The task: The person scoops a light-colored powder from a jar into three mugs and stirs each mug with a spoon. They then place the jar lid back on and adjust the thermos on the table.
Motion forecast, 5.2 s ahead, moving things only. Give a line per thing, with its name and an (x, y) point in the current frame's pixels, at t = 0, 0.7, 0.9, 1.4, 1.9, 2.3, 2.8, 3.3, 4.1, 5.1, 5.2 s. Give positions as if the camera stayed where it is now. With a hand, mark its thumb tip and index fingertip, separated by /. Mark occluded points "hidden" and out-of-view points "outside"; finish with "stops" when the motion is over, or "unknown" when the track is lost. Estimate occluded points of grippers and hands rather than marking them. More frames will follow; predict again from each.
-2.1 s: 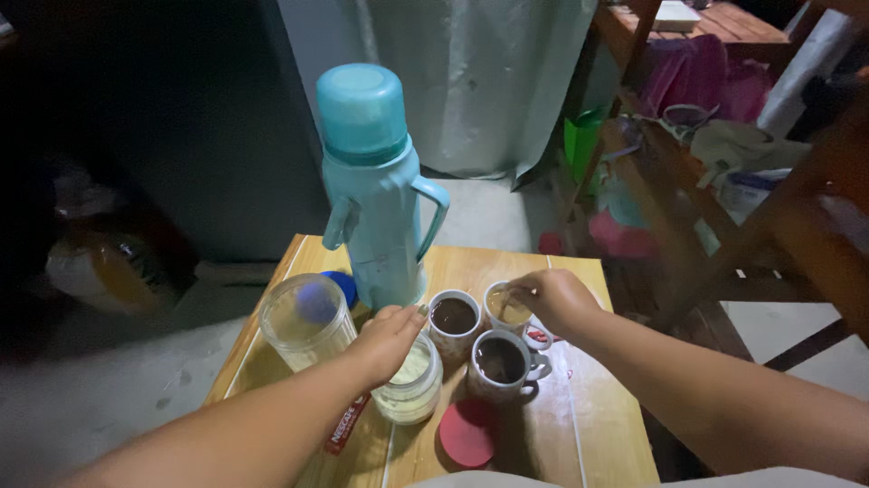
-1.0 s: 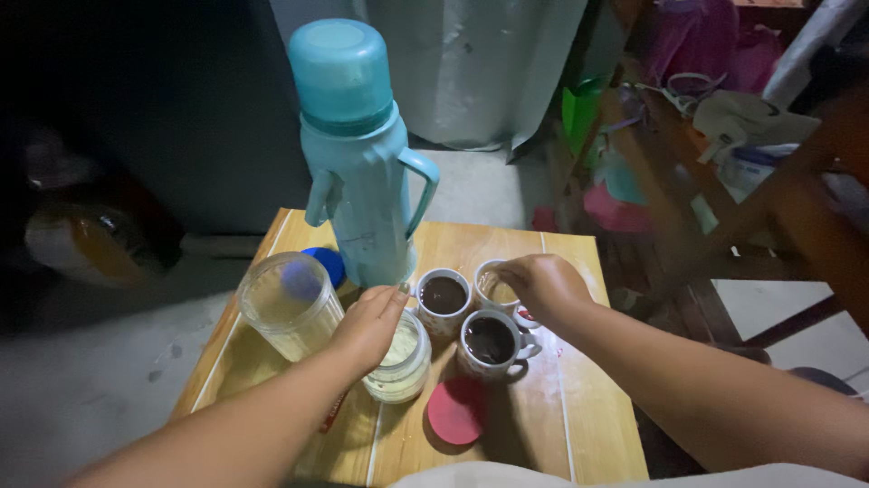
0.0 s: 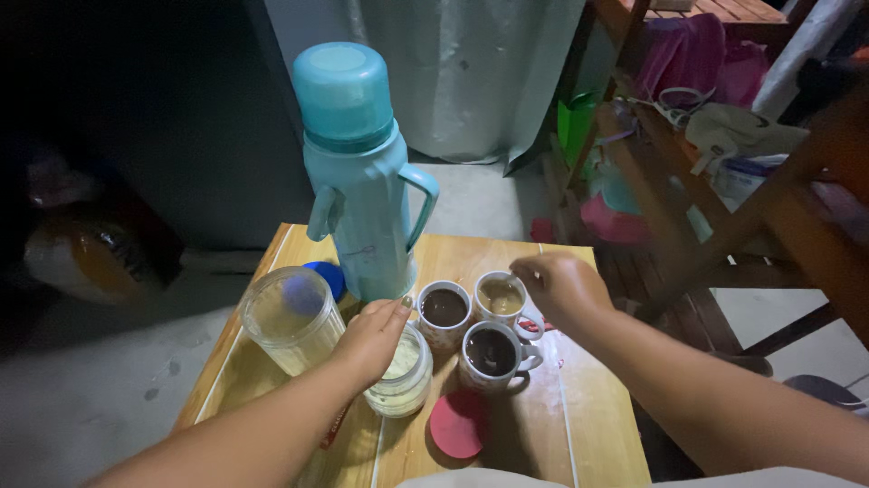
metal spoon: (508, 283) (498, 296) (502, 288) (506, 291) (523, 283) (510, 344) (500, 351) (498, 352) (481, 348) (453, 302) (443, 315)
right hand: (521, 274)/(516, 271) (508, 298)/(501, 291) (517, 281)/(514, 278) (517, 275)/(514, 276) (553, 282)/(545, 271) (535, 332)/(525, 321) (521, 348)/(518, 348) (510, 341)/(507, 338) (499, 345)/(482, 338) (474, 302)/(463, 294) (461, 322)/(451, 317)

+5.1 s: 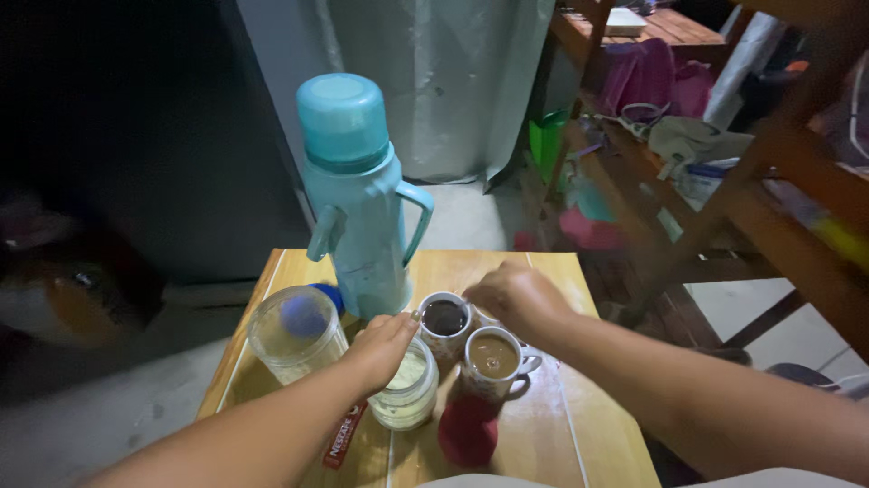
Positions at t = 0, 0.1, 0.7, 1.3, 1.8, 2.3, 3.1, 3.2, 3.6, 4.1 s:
metal spoon: (459, 306) (449, 321) (455, 317) (448, 311) (458, 312) (477, 301) (438, 331) (418, 351) (402, 366) (416, 356)
left hand: (410, 319)/(410, 315) (411, 320)/(411, 315) (411, 317)/(411, 314) (410, 318)/(410, 314) (407, 318)/(408, 315) (409, 316)/(409, 314) (381, 302)/(390, 317) (382, 304)/(393, 321) stops
right hand: (479, 305)/(467, 299) (467, 326)/(457, 322) (464, 316)/(457, 312) (463, 317)/(452, 315) (475, 308)/(471, 305) (504, 300)/(501, 290) (480, 295)/(470, 298) (447, 326)/(442, 321) (411, 362)/(408, 358) (443, 310)/(444, 317)

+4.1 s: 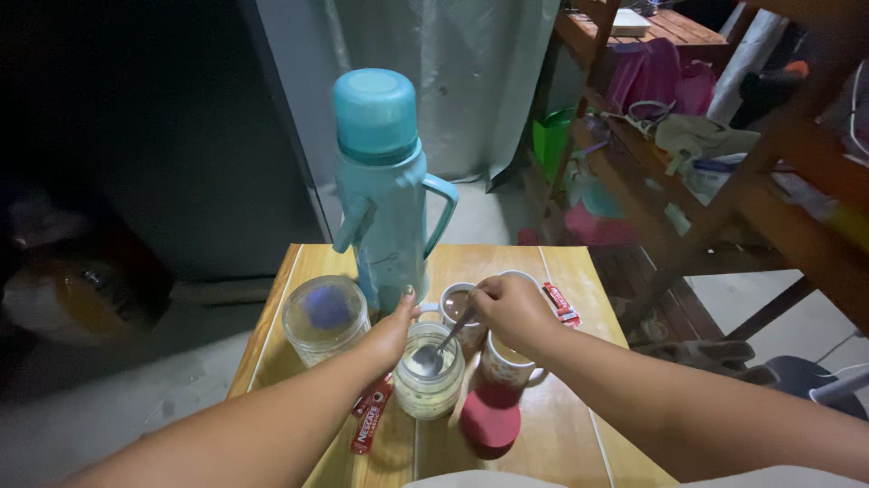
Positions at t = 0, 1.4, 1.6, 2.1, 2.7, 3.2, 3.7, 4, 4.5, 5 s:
metal spoon: (445, 340) (497, 268) (504, 277) (506, 273) (511, 277) (508, 275) (472, 297) (463, 304) (466, 306) (471, 304)
right hand: (471, 296)/(471, 303) (538, 235)/(528, 240) (539, 249)/(535, 250) (540, 248)/(538, 248) (552, 254)/(543, 259) (546, 259)/(541, 258) (498, 293)/(480, 290) (482, 300)/(476, 301) (479, 306)/(476, 308) (479, 302)/(493, 301)

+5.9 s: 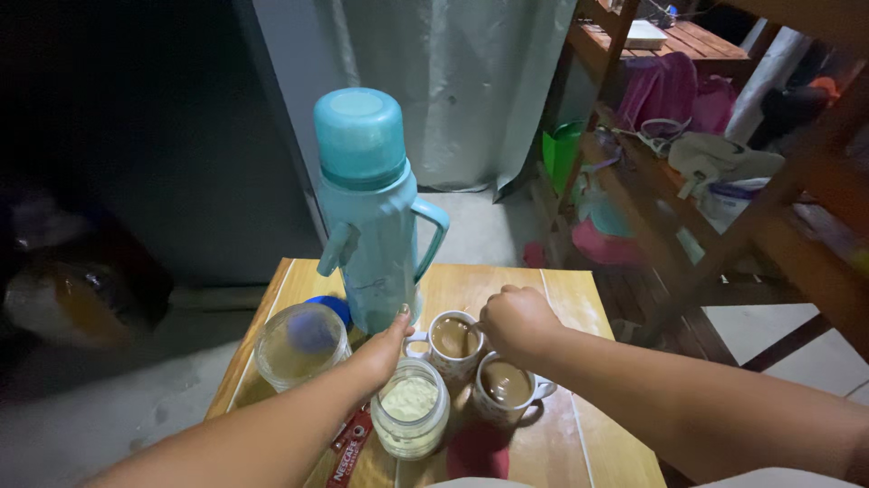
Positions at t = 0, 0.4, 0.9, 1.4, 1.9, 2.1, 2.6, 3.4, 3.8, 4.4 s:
metal spoon: (468, 333) (455, 333) (456, 335) (456, 338) (456, 343) (463, 333) (463, 330) (480, 335) (494, 315) (495, 310)
right hand: (492, 336)/(499, 334) (482, 336)/(482, 335) (478, 339)/(474, 337) (485, 342)/(483, 343) (466, 343)/(481, 343) (496, 341)/(494, 339) (492, 338)/(483, 332) (492, 336)/(504, 337) (520, 311)/(520, 306) (545, 293)/(540, 295)

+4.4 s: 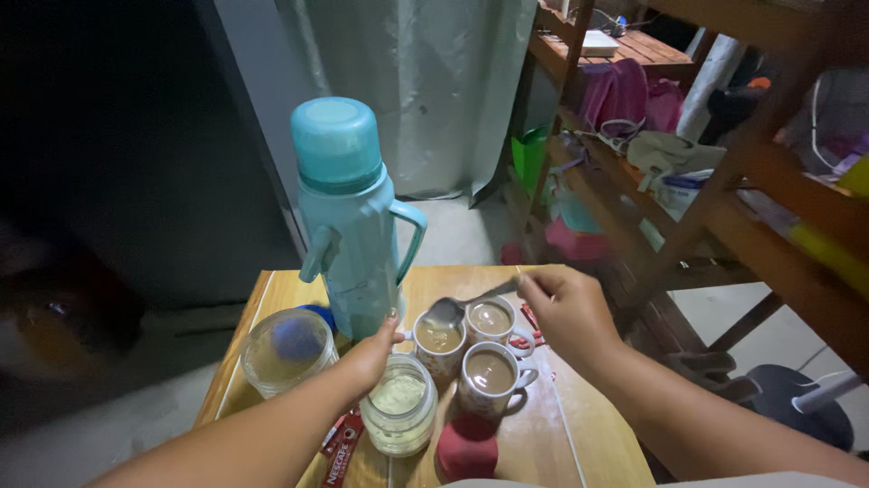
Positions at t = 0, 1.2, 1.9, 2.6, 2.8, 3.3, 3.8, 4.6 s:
metal spoon: (475, 300) (397, 389) (394, 380) (446, 348) (494, 326) (512, 343) (503, 376) (507, 375)
left hand: (390, 318)/(406, 338) (379, 330)/(399, 345) (370, 336)/(390, 355) (375, 334)/(393, 350) (396, 344)/(395, 338) (442, 411)/(422, 352) (433, 410)/(404, 334) (428, 415)/(379, 356)
right hand: (521, 280)/(517, 283) (411, 366)/(420, 364) (406, 371)/(417, 372) (483, 303)/(492, 301) (537, 289)/(546, 290) (542, 339)/(540, 334) (515, 377)/(512, 371) (517, 367)/(520, 364)

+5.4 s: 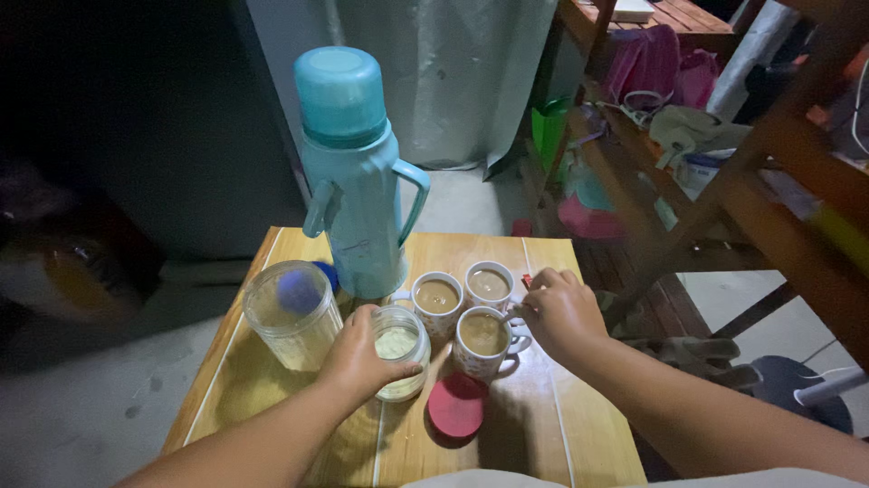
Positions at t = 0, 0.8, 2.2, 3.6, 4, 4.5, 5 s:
metal spoon: (508, 316) (527, 311) (494, 315) (511, 315) (509, 328) (503, 332) (502, 331)
right hand: (520, 310)/(525, 310) (572, 297)/(579, 309) (509, 310)/(508, 307) (536, 309)/(537, 302) (538, 318)/(539, 310) (514, 326)/(519, 328) (515, 325)/(513, 318)

